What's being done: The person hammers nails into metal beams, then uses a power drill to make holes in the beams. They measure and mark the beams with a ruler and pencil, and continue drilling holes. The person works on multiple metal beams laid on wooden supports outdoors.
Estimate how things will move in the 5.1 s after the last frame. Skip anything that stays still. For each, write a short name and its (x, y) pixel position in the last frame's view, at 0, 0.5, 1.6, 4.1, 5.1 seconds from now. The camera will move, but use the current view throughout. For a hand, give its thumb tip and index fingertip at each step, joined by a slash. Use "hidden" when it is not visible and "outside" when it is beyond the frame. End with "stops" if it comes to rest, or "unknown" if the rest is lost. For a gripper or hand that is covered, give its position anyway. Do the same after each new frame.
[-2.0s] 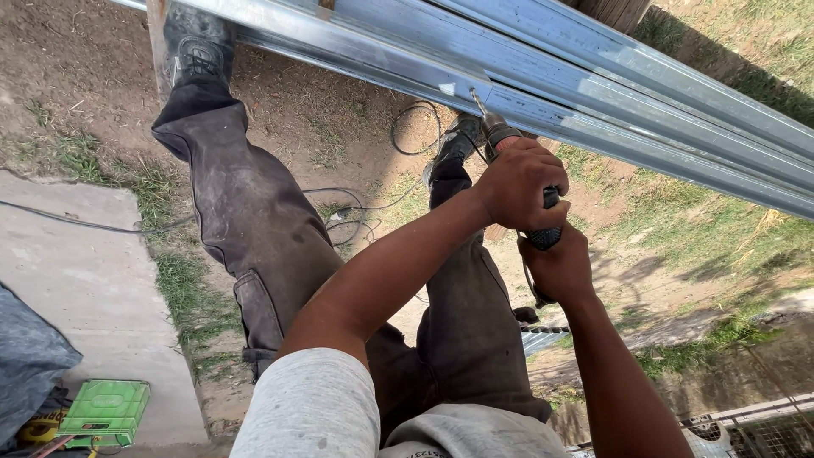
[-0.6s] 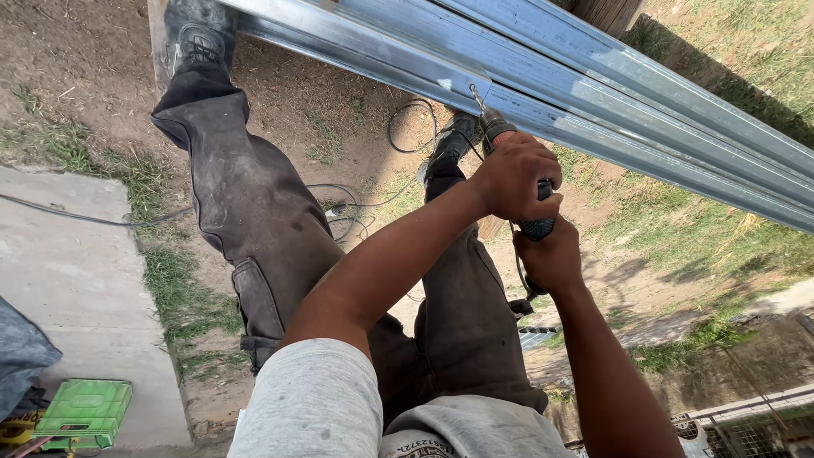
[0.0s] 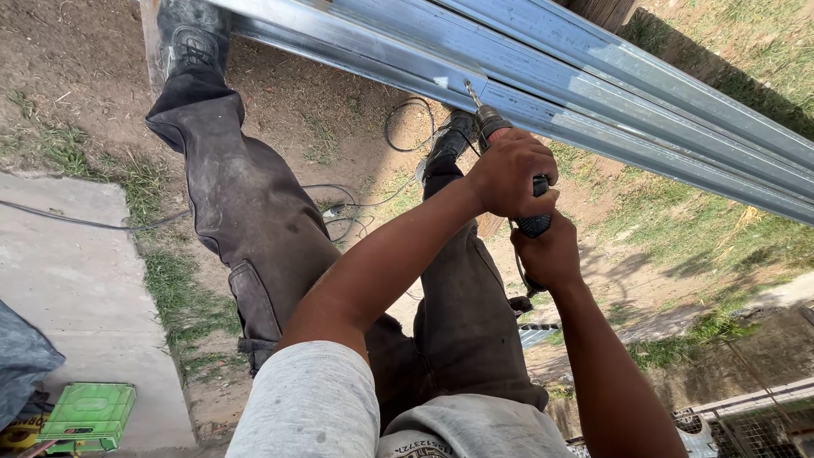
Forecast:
black and red corded power drill: (515, 169) (515, 167) (597, 297) (355, 298) (243, 215)
left hand: (557, 195)/(546, 186) (559, 189)/(546, 182) (577, 308)/(582, 280) outside/(174, 435) (259, 249)/(258, 254)
right hand: (520, 231)/(527, 229) (521, 227)/(529, 225) (577, 347)/(570, 322) (378, 326)/(369, 297) (243, 257)/(265, 237)

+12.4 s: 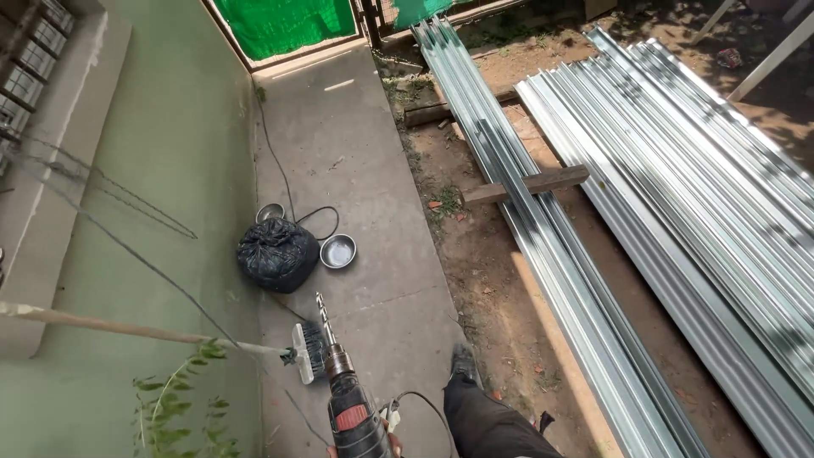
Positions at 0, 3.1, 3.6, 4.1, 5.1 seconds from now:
black and red corded power drill: (355, 420) (385, 138) stops
white folding ruler: hidden hidden hidden (368, 22) (471, 76)
red carpenter pencil: hidden hidden hidden (364, 21) (450, 94)
left hand: (327, 442)/(386, 419) (399, 157)/(408, 161) (416, 132)/(416, 141) (419, 72)/(421, 78) (471, 69)/(471, 79)

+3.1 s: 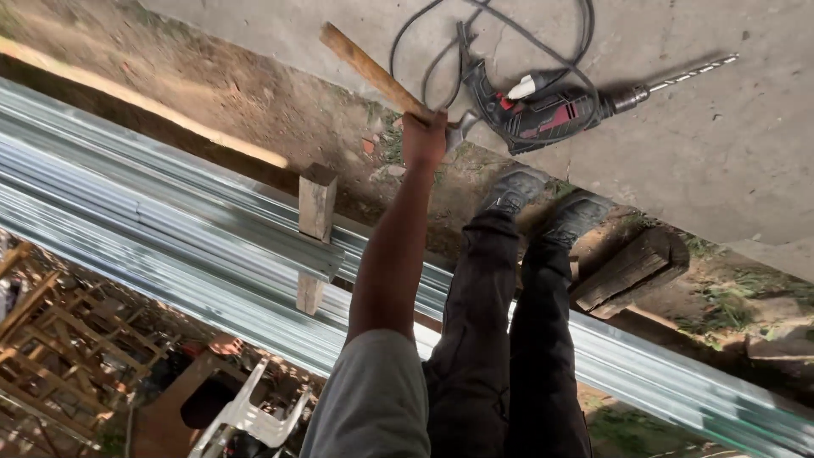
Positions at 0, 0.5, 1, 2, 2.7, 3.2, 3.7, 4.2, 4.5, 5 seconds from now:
wooden-handled claw hammer: (397, 92) (423, 96) (423, 96) (423, 96) hidden hidden hidden hidden hidden hidden
white folding ruler: hidden hidden outside (285, 406) (331, 313) (344, 280) stops
red carpenter pencil: hidden hidden outside (245, 367) (257, 290) (244, 271) (257, 279) (266, 289) stops
left hand: (444, 112)/(426, 121) (452, 201)/(440, 180) (479, 367)/(480, 346) (284, 424)/(292, 398) (321, 313)/(325, 300) (328, 279)/(332, 269) (327, 284)/(335, 283) stops

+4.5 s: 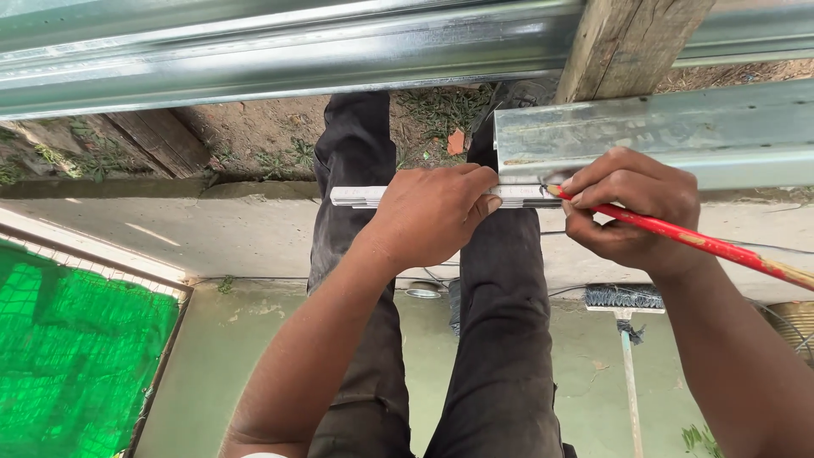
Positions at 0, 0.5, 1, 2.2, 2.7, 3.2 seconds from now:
white folding ruler: (448, 195) (446, 199) (447, 200) (484, 177) stops
red carpenter pencil: (684, 235) (661, 251) (663, 253) (646, 262) (633, 265) (646, 268)
left hand: (493, 196)/(474, 202) (494, 200)/(475, 203) (493, 201)/(475, 205) (512, 180)/(508, 149) (515, 183)/(509, 151) (512, 182)/(508, 158)
right hand: (563, 192)/(581, 210) (562, 198)/(572, 215) (562, 199)/(574, 217) (548, 207)/(563, 224) (545, 206)/(564, 227) (565, 205)/(568, 225)

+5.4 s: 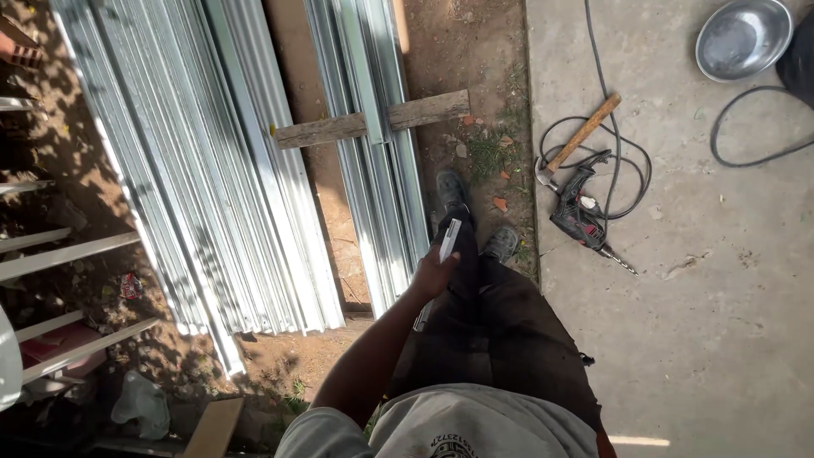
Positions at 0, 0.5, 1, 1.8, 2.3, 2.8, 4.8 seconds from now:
wooden-handled claw hammer: (575, 141) (575, 141) (575, 141) (575, 141) (575, 141) (575, 141) (582, 179)
white folding ruler: (439, 270) (448, 255) (454, 264) (585, 355) (605, 339) outside hidden
red carpenter pencil: hidden hidden hidden (626, 341) (613, 348) outside hidden
left hand: (456, 256)/(447, 251) (470, 248)/(456, 241) (478, 257)/(466, 250) (615, 339)/(604, 355) (623, 343)/(637, 342) (508, 298)/(517, 293) (370, 147)/(370, 143)

